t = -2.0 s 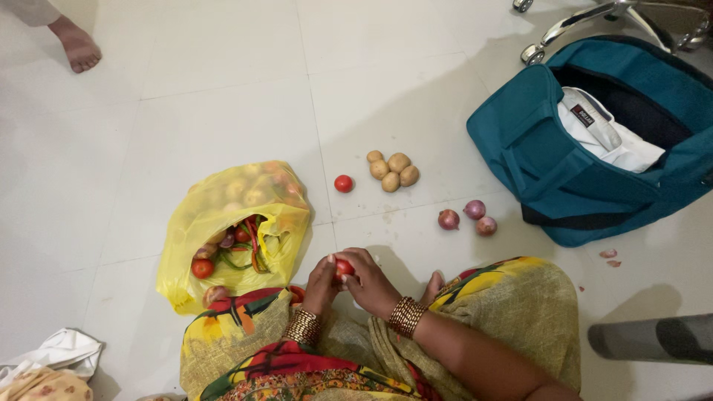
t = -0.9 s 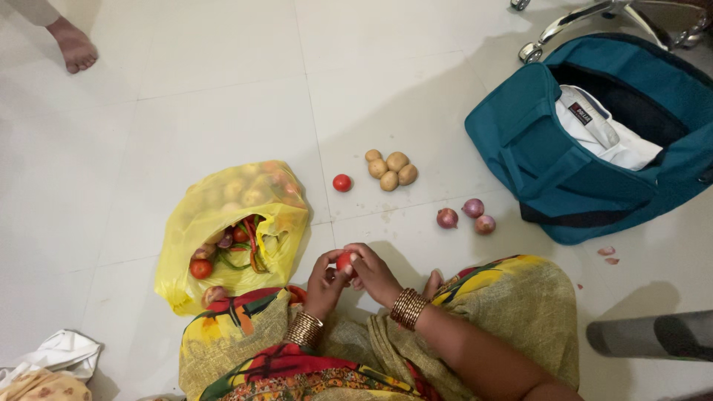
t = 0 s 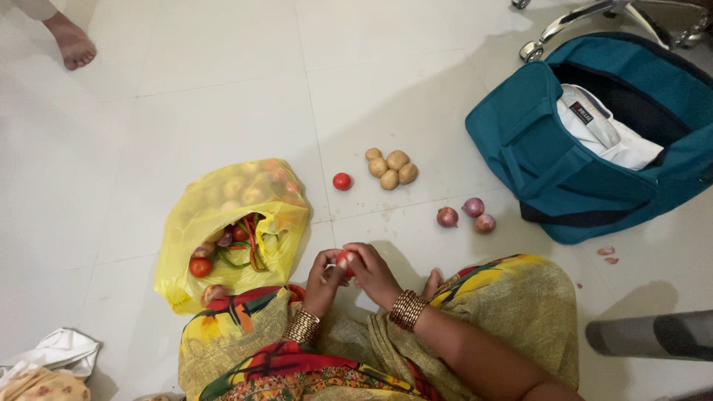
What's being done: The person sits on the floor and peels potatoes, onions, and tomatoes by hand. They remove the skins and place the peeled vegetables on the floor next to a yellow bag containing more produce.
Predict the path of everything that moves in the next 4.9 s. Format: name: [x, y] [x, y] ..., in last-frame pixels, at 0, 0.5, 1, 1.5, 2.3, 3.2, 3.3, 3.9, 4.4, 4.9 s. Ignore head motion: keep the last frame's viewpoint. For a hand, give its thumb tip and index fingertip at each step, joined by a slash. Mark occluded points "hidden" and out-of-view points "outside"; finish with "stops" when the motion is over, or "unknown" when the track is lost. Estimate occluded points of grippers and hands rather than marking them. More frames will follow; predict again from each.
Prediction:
left hand: [343, 263]/[342, 255] [334, 257]/[344, 257] [356, 274]/[349, 253] [331, 256]/[343, 254] [331, 257]/[346, 259] [341, 260]/[347, 254] [346, 266]/[346, 253] [338, 258]/[346, 254] [360, 278]/[353, 252] [339, 259]/[347, 261]

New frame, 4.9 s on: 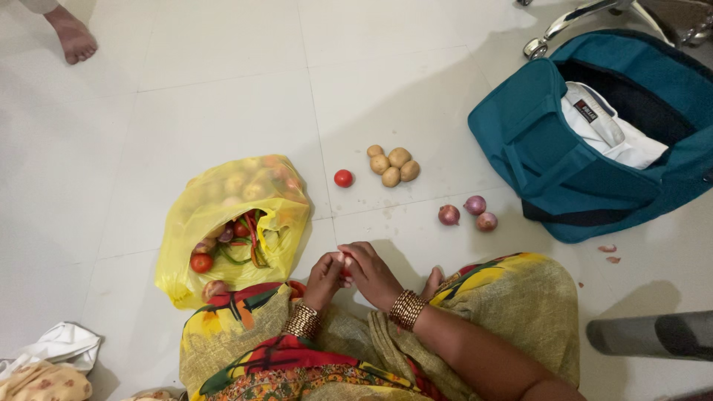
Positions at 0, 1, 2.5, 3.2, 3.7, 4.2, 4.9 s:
left hand: [340, 256]/[348, 259] [359, 275]/[351, 252] [334, 254]/[345, 255] [331, 252]/[343, 257] [362, 276]/[352, 251] [341, 257]/[345, 249] [340, 255]/[343, 247]
right hand: [351, 261]/[343, 247] [362, 249]/[350, 252] [347, 263]/[342, 245] [346, 267]/[341, 248] [360, 251]/[349, 258] [348, 260]/[345, 246] [352, 260]/[348, 243]

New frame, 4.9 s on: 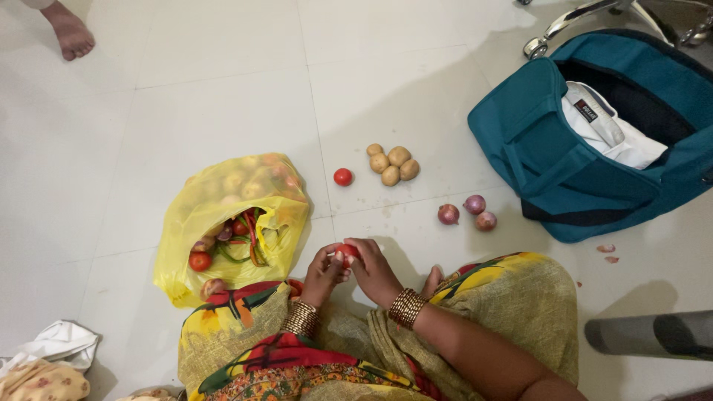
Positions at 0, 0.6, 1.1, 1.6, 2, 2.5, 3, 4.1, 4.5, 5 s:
red tomato: [345, 254] [353, 259] [347, 258] [344, 262] [334, 247] [307, 206] [301, 210] [313, 209] stops
pale pinkish onion: [213, 290] [213, 290] [213, 290] [213, 290] [213, 290] [213, 290] [213, 290] [254, 259] [267, 248] [353, 275]
left hand: [340, 254]/[343, 245] [358, 272]/[351, 248] [348, 263]/[346, 243] [352, 269]/[346, 252] [355, 282]/[352, 267] [352, 279]/[349, 272] [340, 273]/[334, 264] [256, 252]/[245, 253] [282, 253]/[265, 248] [362, 285]/[354, 269]
right hand: [352, 259]/[348, 241] [355, 252]/[351, 247] [353, 252]/[347, 241] [354, 255]/[349, 257] [348, 250]/[350, 237] [339, 214]/[335, 200] [345, 221]/[340, 202] [405, 271]/[399, 258] [379, 275]/[370, 261] [361, 251]/[352, 283]

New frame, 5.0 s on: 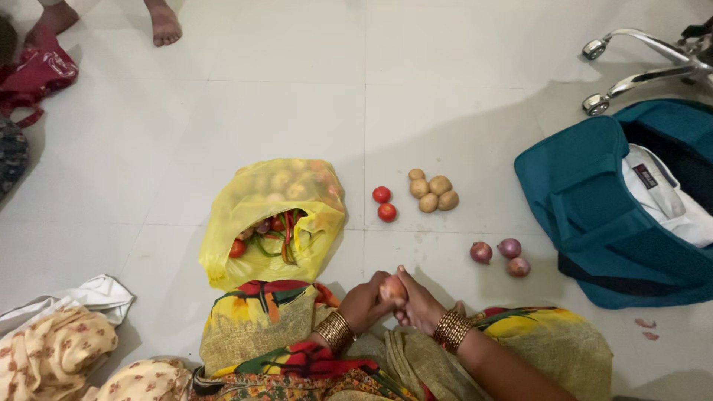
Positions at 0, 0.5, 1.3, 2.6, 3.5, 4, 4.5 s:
pale pinkish onion: [392, 290] [382, 279] [382, 271] [387, 277] [389, 280] [383, 277] [389, 279]
left hand: [399, 300]/[391, 284] [373, 265]/[381, 273] [370, 266]/[382, 265] [390, 292]/[382, 264] [390, 292]/[383, 268] [372, 270]/[381, 277] [393, 299]/[388, 264]
right hand: [400, 268]/[385, 298] [389, 279]/[383, 266] [384, 281]/[382, 257] [399, 262]/[386, 266] [399, 267]/[387, 268] [385, 283]/[382, 258] [396, 264]/[385, 269]

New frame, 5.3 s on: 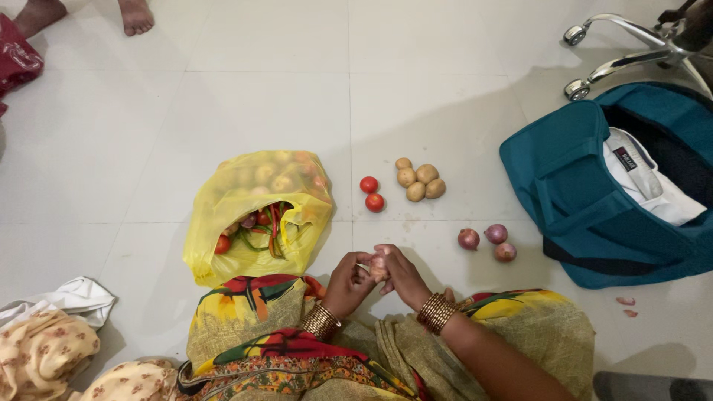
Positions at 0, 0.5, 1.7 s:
left hand: [376, 279]/[370, 260] [359, 256]/[370, 265] [379, 281]/[374, 252]
right hand: [388, 251]/[375, 250] [369, 274]/[364, 252] [387, 253]/[374, 256]

